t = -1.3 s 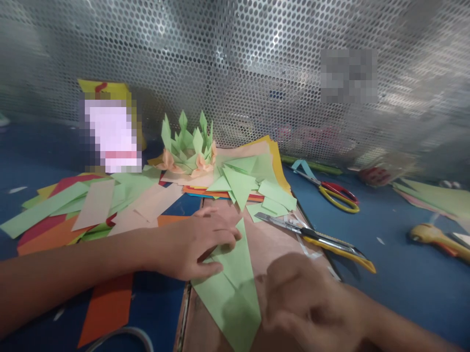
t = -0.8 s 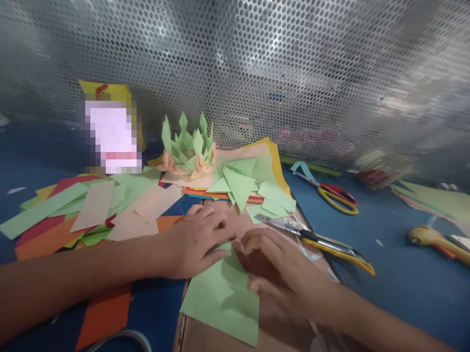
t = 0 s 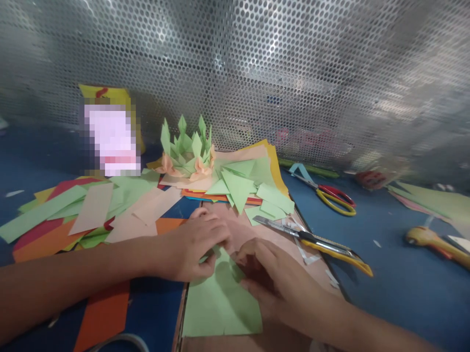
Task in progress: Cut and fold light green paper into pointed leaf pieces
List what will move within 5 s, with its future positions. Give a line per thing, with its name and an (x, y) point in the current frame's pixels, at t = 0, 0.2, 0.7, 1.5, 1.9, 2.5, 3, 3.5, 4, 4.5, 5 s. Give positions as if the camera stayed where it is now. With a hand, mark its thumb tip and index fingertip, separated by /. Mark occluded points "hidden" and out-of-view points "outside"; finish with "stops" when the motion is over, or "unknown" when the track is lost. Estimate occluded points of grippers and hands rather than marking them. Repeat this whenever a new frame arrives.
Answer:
light green paper sheet: (220, 301) (218, 304) (217, 308) (246, 276) (225, 274) (223, 273) (222, 255) (224, 255) (228, 254) stops
left hand: (209, 255)/(225, 255) (206, 256)/(223, 257) (208, 255)/(225, 257) (218, 228)/(220, 229) (218, 248)/(225, 251) (210, 277)/(224, 255) (231, 235)/(233, 241) (220, 264)/(229, 254) (217, 265)/(224, 263) (211, 261)/(230, 269) (205, 260)/(210, 280)
right hand: (250, 282)/(244, 273) (247, 291)/(243, 274) (246, 297)/(240, 282) (250, 298)/(247, 251) (244, 283)/(230, 282) (245, 267)/(240, 270) (241, 248)/(250, 254) (242, 247)/(251, 255) (244, 247)/(253, 254) (243, 246)/(254, 254) (241, 245)/(251, 254)

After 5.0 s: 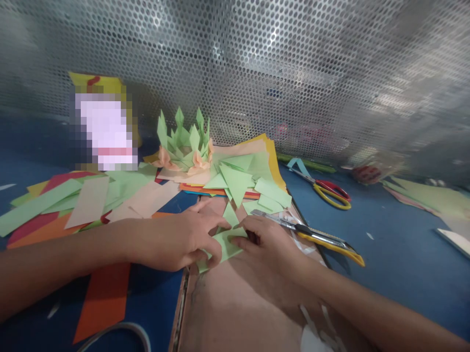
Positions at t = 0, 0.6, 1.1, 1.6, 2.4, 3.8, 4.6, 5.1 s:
yellow and black utility knife: (310, 233) (310, 233) (310, 233) (310, 233) (310, 233) (310, 233) (296, 226) (283, 228)
left hand: (203, 251)/(208, 270) (215, 263)/(226, 255) (213, 266)/(230, 255) (212, 267)/(233, 245) (214, 269)/(234, 247) (214, 275)/(238, 249) (213, 271)/(226, 246) (216, 269)/(223, 250)
right hand: (238, 237)/(249, 245) (238, 238)/(245, 245) (240, 243)/(238, 225) (243, 250)/(237, 218) (244, 245)/(247, 218) (248, 265)/(234, 259) (297, 231)/(280, 221) (285, 229)/(262, 224)

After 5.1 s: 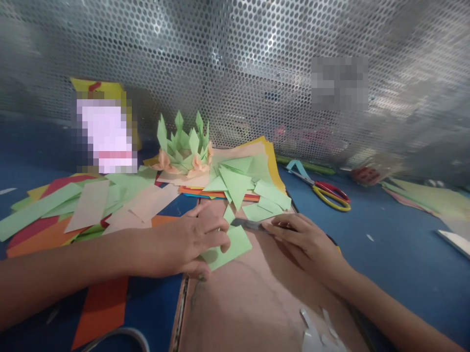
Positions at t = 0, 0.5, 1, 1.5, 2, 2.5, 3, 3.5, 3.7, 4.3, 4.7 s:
light green paper sheet: (231, 244) (231, 243) (230, 244) (230, 245) (229, 246) (227, 246) (226, 246) (227, 246) (228, 246) (224, 252) (221, 259)
yellow and black utility knife: (283, 231) (287, 236) (286, 240) (284, 242) (278, 247) (271, 253) (261, 263) (284, 253) (311, 225) (335, 238) (335, 238)
left hand: (216, 273)/(223, 254) (215, 279)/(240, 246) (213, 276)/(242, 244) (212, 278)/(243, 244) (211, 284)/(243, 245) (209, 286)/(242, 244) (211, 259)/(242, 246) (214, 284)/(238, 247) (218, 289)/(241, 243) (227, 288)/(240, 232) (218, 322)/(249, 240)
right hand: (284, 232)/(261, 227) (283, 240)/(260, 240) (284, 247)/(262, 245) (282, 251)/(261, 248) (275, 258)/(254, 256) (267, 267)/(245, 261) (255, 281)/(234, 272) (294, 252)/(270, 247) (309, 228)/(290, 219) (247, 269)/(231, 243) (278, 232)/(266, 228)

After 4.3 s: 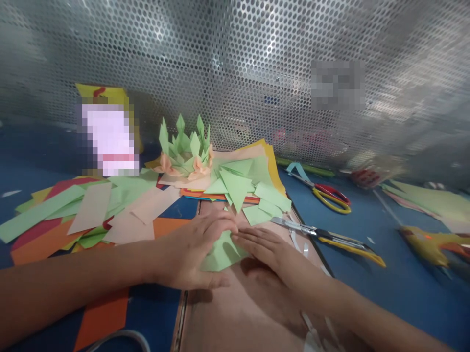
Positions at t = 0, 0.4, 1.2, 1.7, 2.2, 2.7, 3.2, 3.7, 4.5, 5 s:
light green paper sheet: (225, 253) (223, 260) (231, 250) (230, 223) (230, 220) (230, 234) (230, 237) (238, 245) (237, 248) (238, 239)
light green paper offcut strip: hidden (249, 226) (276, 195) stops
left hand: (228, 288)/(241, 234) (219, 322)/(249, 242) (221, 235)/(221, 241) (213, 200)/(217, 205) (210, 201)/(214, 202) (229, 220)/(225, 198) (226, 216)/(228, 198) (225, 234)/(227, 200) (238, 238)/(243, 242) (232, 220)/(240, 223)
right hand: (248, 271)/(232, 245) (278, 234)/(266, 230) (253, 253)/(246, 225) (260, 230)/(246, 237) (264, 227)/(247, 231) (269, 230)/(252, 236) (265, 239)/(249, 227) (261, 248)/(245, 244) (246, 244)/(270, 260) (251, 255)/(239, 227)

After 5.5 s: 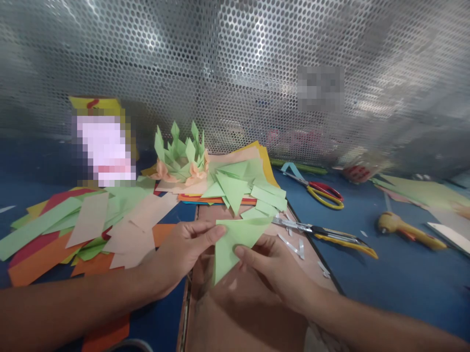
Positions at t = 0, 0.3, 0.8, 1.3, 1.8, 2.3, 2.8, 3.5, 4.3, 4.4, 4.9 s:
light green paper sheet: (234, 242) (235, 241) (235, 242) (236, 241) (238, 236) (237, 232) (234, 226) (228, 218) (230, 218) (230, 219) (236, 233)
left hand: (228, 227)/(238, 229) (229, 226)/(238, 229) (228, 226)/(236, 225) (227, 228)/(227, 239) (227, 228)/(226, 237) (226, 225)/(226, 228) (222, 221)/(224, 221) (219, 214)/(218, 221) (220, 215)/(217, 224) (221, 216)/(218, 224) (227, 225)/(229, 227)
right hand: (237, 248)/(233, 255) (238, 249)/(235, 255) (239, 244)/(241, 255) (239, 245)/(234, 254) (243, 243)/(235, 261) (236, 246)/(247, 278) (236, 249)/(246, 279) (237, 254)/(231, 280) (231, 261)/(229, 280) (232, 259)/(228, 277) (236, 252)/(237, 281)

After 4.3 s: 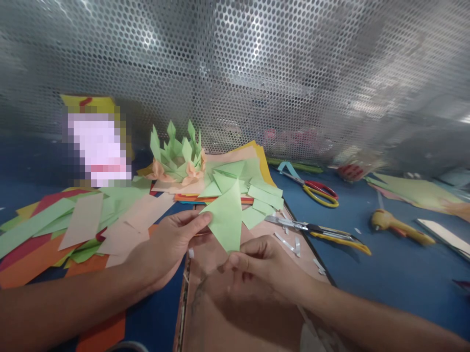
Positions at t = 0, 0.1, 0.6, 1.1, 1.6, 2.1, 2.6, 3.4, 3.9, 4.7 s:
light green paper sheet: (226, 217) (226, 218) (232, 232) (232, 242) (232, 249) (229, 264) (229, 266) (226, 250) (226, 251) (221, 281)
left hand: (216, 214)/(213, 223) (217, 215)/(214, 223) (223, 224)/(225, 226) (223, 229)/(226, 233) (224, 235)/(226, 241) (230, 244)/(230, 237) (227, 249)/(214, 237) (225, 237)/(215, 229) (226, 236)/(220, 227) (229, 241)/(222, 249)
right hand: (227, 259)/(226, 279) (228, 257)/(224, 276) (232, 251)/(234, 280) (241, 236)/(233, 248) (236, 240)/(238, 249) (238, 238)/(244, 253) (263, 207)/(261, 216) (232, 250)/(235, 258) (232, 247)/(240, 260) (229, 258)/(235, 270)

